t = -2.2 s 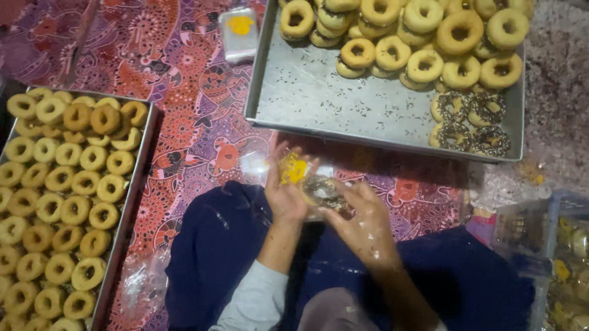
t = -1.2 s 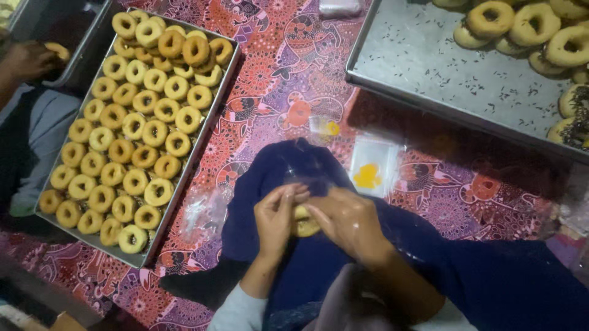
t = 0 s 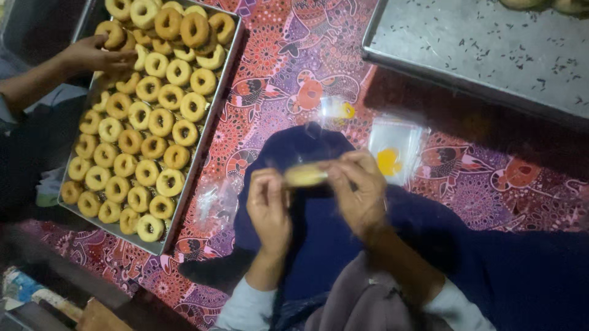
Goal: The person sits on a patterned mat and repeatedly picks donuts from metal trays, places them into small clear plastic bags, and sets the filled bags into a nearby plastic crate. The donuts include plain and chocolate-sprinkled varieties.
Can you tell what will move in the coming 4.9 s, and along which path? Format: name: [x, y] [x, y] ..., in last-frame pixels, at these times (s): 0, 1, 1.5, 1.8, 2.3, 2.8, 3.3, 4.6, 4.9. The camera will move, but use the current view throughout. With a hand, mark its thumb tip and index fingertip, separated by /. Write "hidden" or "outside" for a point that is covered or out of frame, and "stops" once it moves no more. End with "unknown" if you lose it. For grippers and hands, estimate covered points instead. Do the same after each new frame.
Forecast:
chocolate-sprinkled donut: [306, 175] [450, 192] stops
chocolate-sprinkled donut: outside outside outside outside outside outside [505, 83] [424, 201] [404, 190]
clear bag with yellow logo: [306, 175] [450, 192] stops
clear bag with yellow logo: [394, 152] [394, 151] [407, 153] [423, 166] [450, 142] [456, 133] [406, 112] [365, 130] [372, 142]
left hand: [284, 181]/[290, 186] [374, 120]/[369, 118] [386, 140]/[381, 135] [400, 144]/[399, 136] [427, 141]/[410, 107] [421, 98]/[431, 91] [373, 91]/[389, 80] [336, 113]/[357, 105] [338, 123]/[361, 111]
right hand: [335, 174]/[328, 168] [398, 136]/[411, 119] [406, 152]/[412, 136] [452, 165]/[458, 147] [430, 182]/[428, 170] [570, 119]/outside [509, 107]/[530, 58] [418, 214]/[441, 179] [401, 206]/[417, 180]

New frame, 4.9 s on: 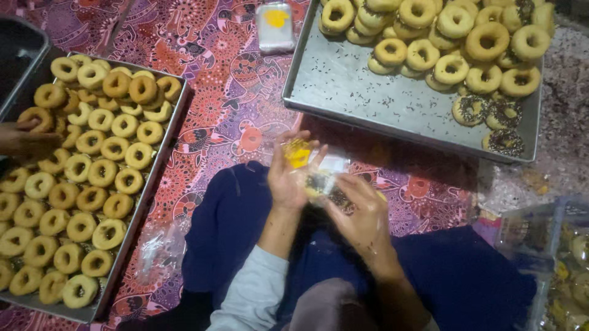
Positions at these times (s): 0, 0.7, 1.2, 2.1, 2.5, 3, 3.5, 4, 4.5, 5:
chocolate-sprinkled donut: [377, 202] [377, 202] [377, 202] [377, 202] [377, 202] [377, 202] [377, 202] [374, 210] [370, 190] [549, 262]
chocolate-sprinkled donut: [328, 189] [315, 166] [287, 208] [260, 234] [270, 207] [263, 213] [327, 209] [373, 197] [369, 180] [557, 254]
clear bag with yellow logo: [377, 202] [377, 202] [377, 202] [377, 202] [377, 202] [377, 202] [377, 202] [374, 212] [370, 190] [549, 262]
clear bag with yellow logo: [299, 156] [313, 158] [287, 206] [260, 231] [269, 202] [263, 211] [327, 209] [373, 197] [369, 180] [562, 253]
clear bag with yellow logo: [331, 167] [331, 167] [331, 167] [331, 167] [331, 167] [331, 167] [331, 167] [331, 167] [331, 167] [342, 173]
left hand: [273, 146]/[289, 136] [317, 166]/[328, 146] [280, 212]/[280, 204] [251, 211]/[257, 207] [245, 210]/[243, 199] [238, 209]/[245, 212] [312, 212]/[309, 213] [372, 201]/[372, 202] [375, 189]/[365, 169] [382, 185]/[381, 165]
right hand: [327, 202]/[334, 179] [323, 186]/[336, 159] [297, 210]/[291, 200] [257, 213]/[249, 196] [273, 228]/[271, 203] [273, 197]/[274, 195] [337, 208]/[335, 204] [391, 193]/[390, 198] [414, 191]/[423, 179] outside/[584, 257]

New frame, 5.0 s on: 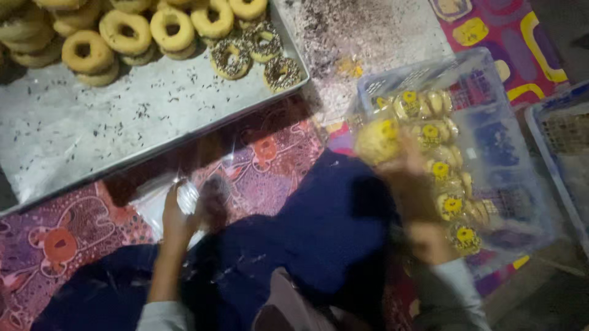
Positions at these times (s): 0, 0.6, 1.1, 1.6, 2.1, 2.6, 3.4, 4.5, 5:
chocolate-sprinkled donut: [231, 59] [231, 59] [231, 59] [231, 59] [229, 108] [148, 178] outside outside [220, 196]
clear bag with yellow logo: [170, 207] [174, 213] [173, 202] [170, 167] [122, 162] [135, 171] outside outside [220, 196]
clear bag with yellow logo: hidden hidden hidden hidden hidden [161, 234] [161, 234] [161, 234] [169, 221]
left hand: [203, 199]/[187, 181] [171, 213]/[172, 206] [165, 191]/[141, 177] [120, 173]/[96, 162] [52, 179]/[74, 152] [105, 215]/[128, 177] outside outside [174, 222]/[167, 218]
right hand: [419, 138]/[396, 127] [416, 80]/[415, 79] [186, 196]/[171, 174] [192, 177]/[184, 162] [202, 143]/[213, 100] [120, 217]/[112, 177] outside outside [211, 199]/[211, 191]

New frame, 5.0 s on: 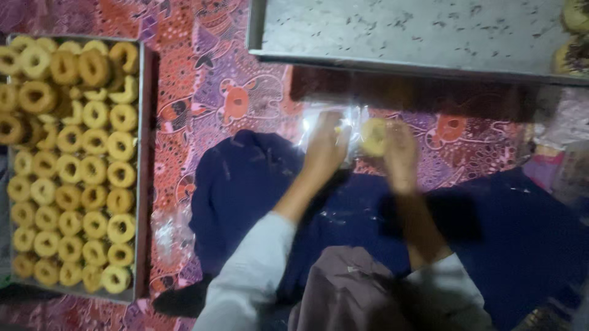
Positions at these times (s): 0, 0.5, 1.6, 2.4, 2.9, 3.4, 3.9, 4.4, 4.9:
chocolate-sprinkled donut: [375, 137] [398, 156] stops
chocolate-sprinkled donut: [578, 14] [578, 14] [584, 2] [386, 101] [249, 225] [236, 231] [225, 236] [250, 246] [266, 192]
clear bag with yellow logo: [375, 137] [398, 156] stops
clear bag with yellow logo: [329, 131] [338, 134] [365, 96] [368, 93] [257, 210] [253, 211] [235, 218] [257, 230] [269, 188]
left hand: [341, 135]/[337, 127] [353, 122]/[356, 116] [327, 60]/[347, 61] [345, 95]/[367, 69] [234, 209]/[245, 200] [248, 214]/[252, 203] [203, 220]/[192, 206] [238, 211]/[243, 209] [245, 194]/[245, 206]
right hand: [380, 134]/[380, 128] [375, 125]/[377, 116] [538, 33]/outside [368, 120]/[407, 68] [261, 211]/[261, 199] [252, 206]/[234, 184] [265, 207]/[257, 194] [274, 214]/[273, 212] [289, 191]/[290, 188]

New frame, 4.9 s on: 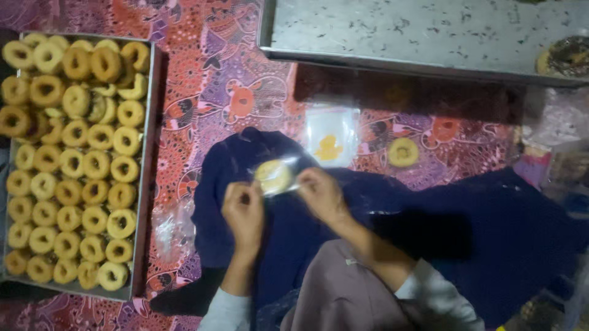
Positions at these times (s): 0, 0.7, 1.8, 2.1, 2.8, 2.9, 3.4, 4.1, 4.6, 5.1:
chocolate-sprinkled donut: [273, 176] [400, 149] outside outside hidden hidden hidden hidden hidden hidden
clear bag with yellow logo: [275, 176] [400, 149] outside outside hidden hidden hidden hidden hidden hidden
clear bag with yellow logo: [330, 136] [330, 136] [323, 140] [347, 127] [427, 146] [423, 137] [421, 148] [381, 142] [406, 117] [358, 115]
left hand: [253, 177]/[252, 189] [404, 148]/[401, 141] [363, 95]/[360, 87] [379, 115]/[379, 111] [433, 143]/[435, 134] [426, 141]/[427, 129] [435, 166]/[424, 122] [385, 131]/[387, 124] [394, 136]/[388, 102] [339, 96]/[350, 94]
right hand: [295, 177]/[296, 175] [417, 139]/[420, 138] outside outside [461, 149]/[464, 128] [445, 146]/[440, 135] [437, 131]/[436, 120] [442, 143]/[440, 128] [413, 148]/[412, 121] [514, 74]/[583, 36]

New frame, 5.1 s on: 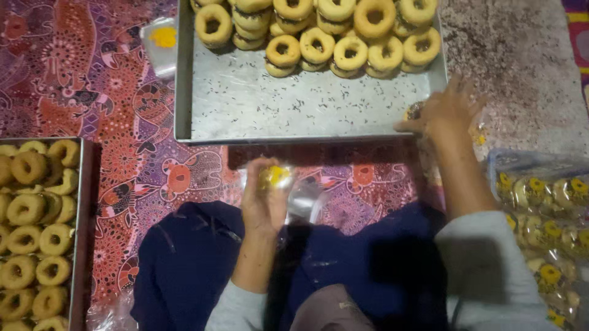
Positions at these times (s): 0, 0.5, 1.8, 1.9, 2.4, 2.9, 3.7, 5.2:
chocolate-sprinkled donut: [419, 114] [380, 107] [193, 288] [190, 282] [197, 260] [193, 257] [192, 261] hidden
clear bag with yellow logo: [278, 179] [263, 180] [192, 279] [188, 277] [195, 255] [193, 257] [192, 261] hidden
clear bag with yellow logo: [302, 204] [302, 204] [302, 204] [302, 204] [302, 204] [302, 204] [302, 204] [262, 175]
left hand: [253, 169]/[262, 166] [235, 166]/[249, 160] [175, 266]/[182, 256] [177, 265]/[181, 254] [166, 274]/[163, 264] [173, 268]/[179, 268] [162, 267]/[169, 267] [278, 199]/[274, 193]
right hand: [394, 131]/[429, 100] [371, 129]/[385, 97] [191, 281]/[183, 273] [184, 281]/[167, 269] [214, 266]/[208, 241] [212, 240]/[210, 240] [214, 255]/[214, 249] [279, 198]/[274, 187]

